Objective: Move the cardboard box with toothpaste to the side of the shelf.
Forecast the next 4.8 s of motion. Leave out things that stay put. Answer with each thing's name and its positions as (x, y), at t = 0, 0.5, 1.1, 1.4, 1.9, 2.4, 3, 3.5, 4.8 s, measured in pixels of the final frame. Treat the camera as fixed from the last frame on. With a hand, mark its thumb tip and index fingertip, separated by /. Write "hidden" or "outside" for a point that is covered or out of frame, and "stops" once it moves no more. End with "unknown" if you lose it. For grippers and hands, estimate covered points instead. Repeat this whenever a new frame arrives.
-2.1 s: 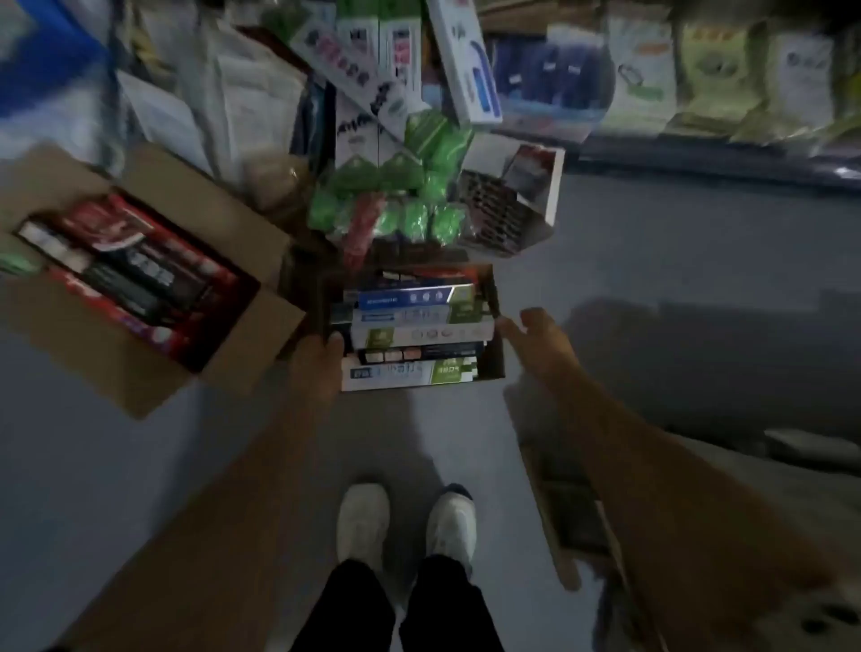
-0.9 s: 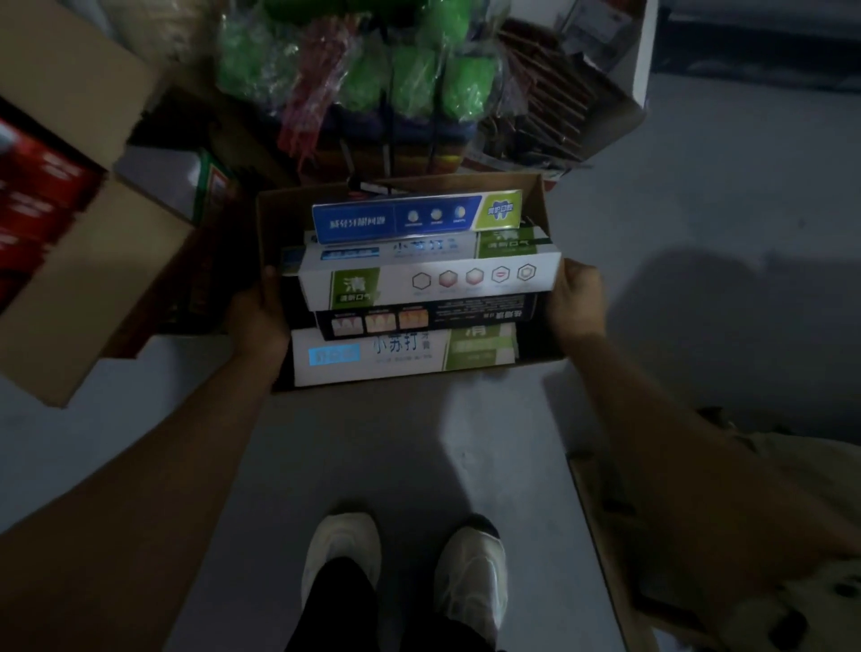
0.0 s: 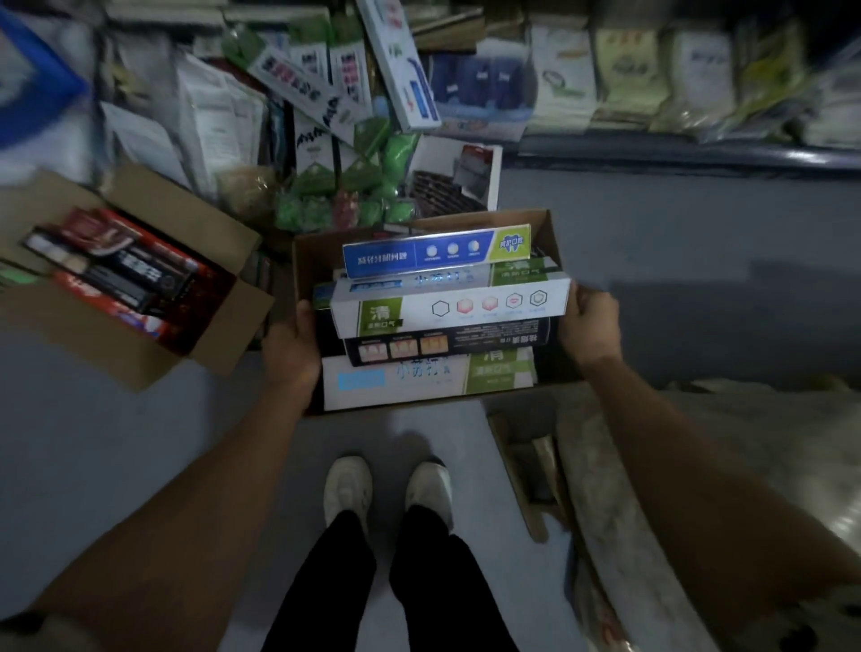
flapless cardboard box of assorted toothpaste: (433, 312) (311, 257) hidden hidden hidden hidden hidden hidden hidden
blue toothpaste carton: (437, 250) outside hidden hidden hidden hidden hidden hidden hidden
left hand: (298, 298)/(316, 315) outside/(29, 297) unknown
right hand: (565, 278)/(558, 311) (710, 98)/(679, 240) unknown

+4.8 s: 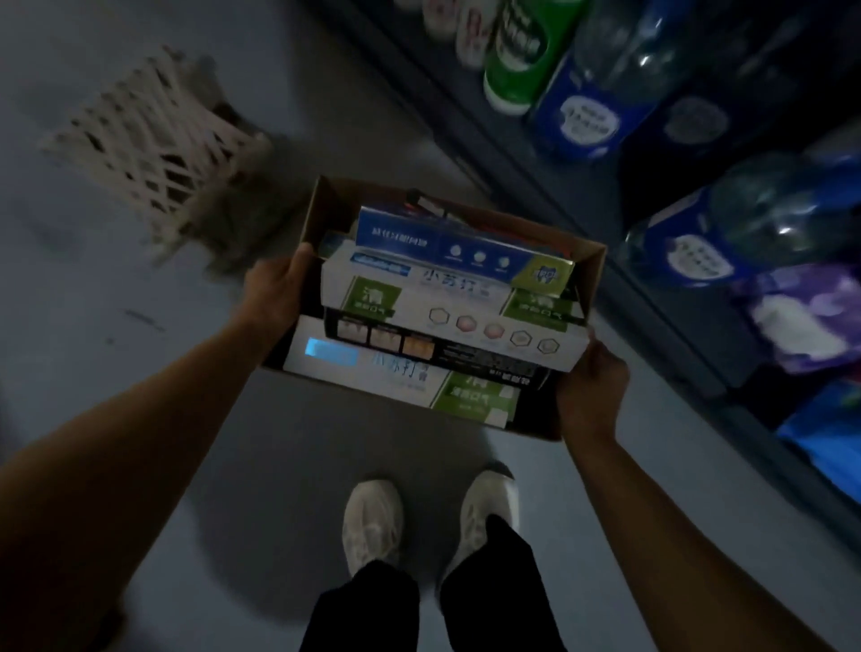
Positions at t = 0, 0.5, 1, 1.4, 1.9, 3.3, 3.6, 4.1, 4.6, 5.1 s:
flapless cardboard box of assorted toothpaste: (435, 309) (449, 281) (462, 276) (462, 276) (462, 276) hidden hidden hidden hidden hidden
blue toothpaste carton: (464, 253) (472, 245) (480, 240) (480, 240) (480, 240) hidden hidden hidden hidden hidden
right hand: (583, 335)/(557, 365) (552, 317)/(530, 340) (580, 324)/(554, 336) (830, 346)/(807, 393) unknown

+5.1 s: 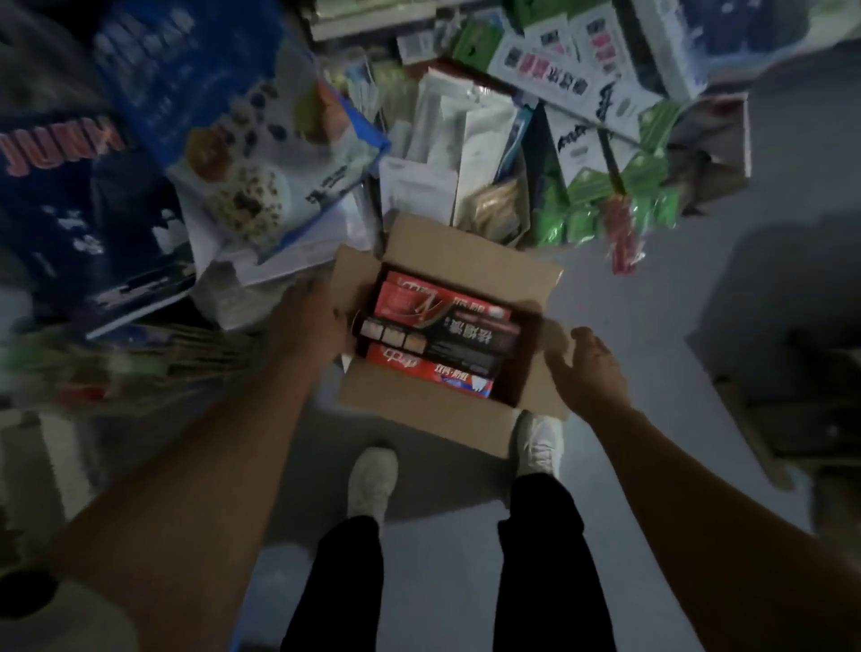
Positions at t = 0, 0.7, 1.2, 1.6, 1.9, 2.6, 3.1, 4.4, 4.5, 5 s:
open-flapped cardboard box of red and black toothpaste: (447, 336) (444, 342) (443, 345) (444, 344) (446, 344) (582, 428) outside hidden hidden hidden
left hand: (335, 309)/(327, 288) (327, 312)/(320, 299) (346, 316)/(313, 293) (363, 317)/(335, 305) (368, 312)/(351, 313) (495, 337)/(463, 336) unknown
right hand: (550, 349)/(574, 337) (534, 344)/(541, 353) (531, 345)/(532, 346) (530, 340)/(517, 343) (537, 347)/(520, 354) (758, 470)/(693, 475) unknown

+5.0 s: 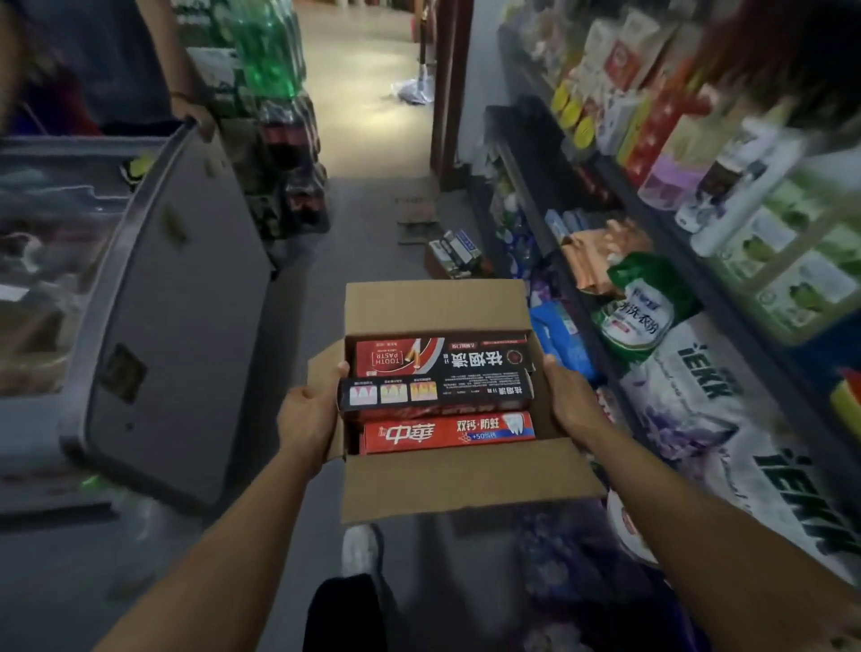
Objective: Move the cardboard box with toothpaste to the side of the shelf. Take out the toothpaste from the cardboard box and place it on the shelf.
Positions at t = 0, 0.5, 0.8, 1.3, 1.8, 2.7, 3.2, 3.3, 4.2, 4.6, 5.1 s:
open-flapped cardboard box of red and black toothpaste: (443, 395) (448, 210) (455, 162) (465, 128) (485, 142) (415, 225) (446, 274) (451, 281) (456, 316) stops
left hand: (339, 362)/(328, 392) (391, 170)/(379, 201) (411, 128)/(400, 158) (441, 100)/(432, 112) (485, 111)/(476, 129) (449, 217)/(446, 219) (479, 263)/(477, 262) (482, 267)/(481, 273) (485, 303)/(492, 310) (486, 305)/(496, 314) (480, 272)/(484, 275)
right hand: (546, 351)/(527, 380) (515, 204)/(504, 215) (514, 148)/(501, 169) (512, 126)/(500, 142) (516, 154)/(505, 164) (394, 233)/(394, 239) (423, 282)/(418, 291) (428, 288)/(422, 300) (436, 325)/(435, 330) (435, 327)/(433, 328) (425, 292)/(426, 302)

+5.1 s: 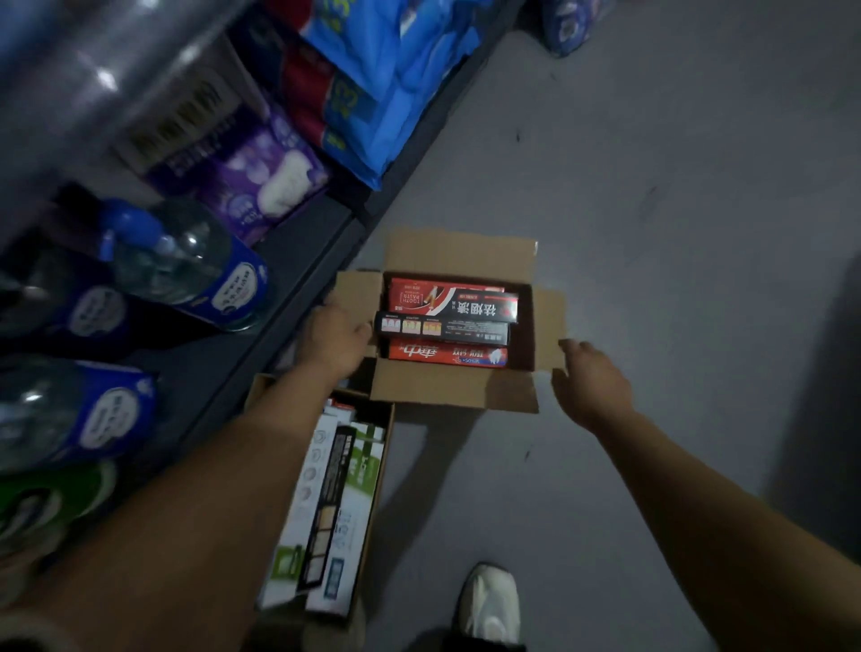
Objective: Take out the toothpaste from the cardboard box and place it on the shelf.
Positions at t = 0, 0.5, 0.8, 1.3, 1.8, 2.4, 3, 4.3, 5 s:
flapless cardboard box of assorted toothpaste: (316, 497) (316, 497) (316, 497) (316, 497) (316, 497) (316, 497) (301, 491) (339, 503) (338, 509)
blue toothpaste carton: (249, 501) (249, 501) (249, 501) (249, 501) (249, 501) (249, 501) (251, 496) (311, 481) (325, 473)
left hand: (364, 322)/(352, 318) (319, 453)/(301, 405) (193, 591)/(191, 492) (74, 573)/(101, 513) (187, 568)/(195, 546) (201, 505)/(207, 480) (229, 473)/(223, 497) (218, 474)/(221, 477) (233, 481)/(222, 451)
right hand: (558, 367)/(564, 343) (455, 433)/(433, 358) (357, 492)/(328, 401) (264, 530)/(275, 456) (343, 479)/(346, 440) (360, 416)/(365, 403) (390, 417)/(394, 427) (441, 469)/(446, 460) (443, 475)/(456, 465)

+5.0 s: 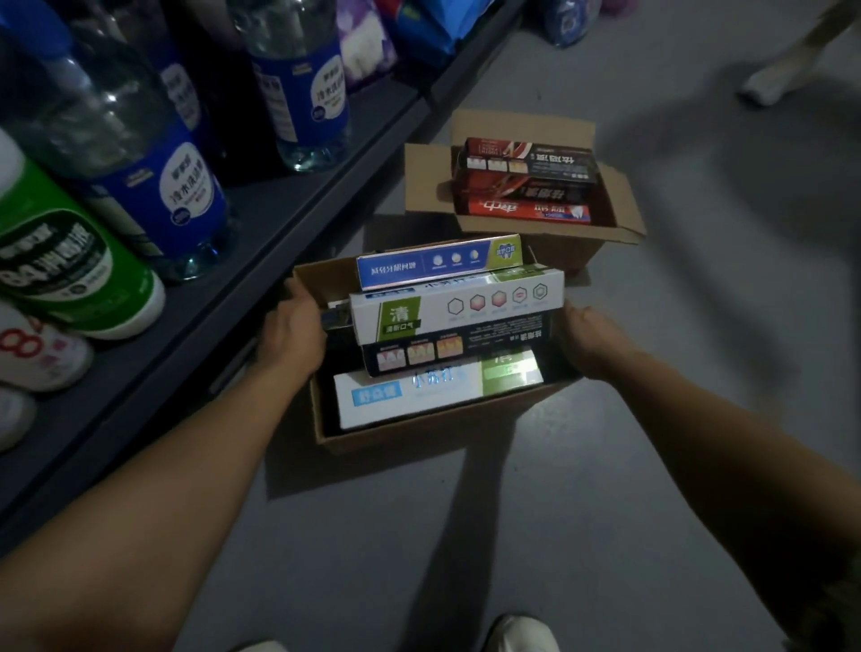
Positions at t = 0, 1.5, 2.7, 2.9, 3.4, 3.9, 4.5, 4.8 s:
blue toothpaste carton: (440, 262) (435, 256) outside hidden hidden hidden hidden hidden
left hand: (307, 326)/(295, 291) (323, 237)/(336, 225) outside unknown
right hand: (549, 314)/(556, 316) (474, 268)/(471, 253) outside unknown

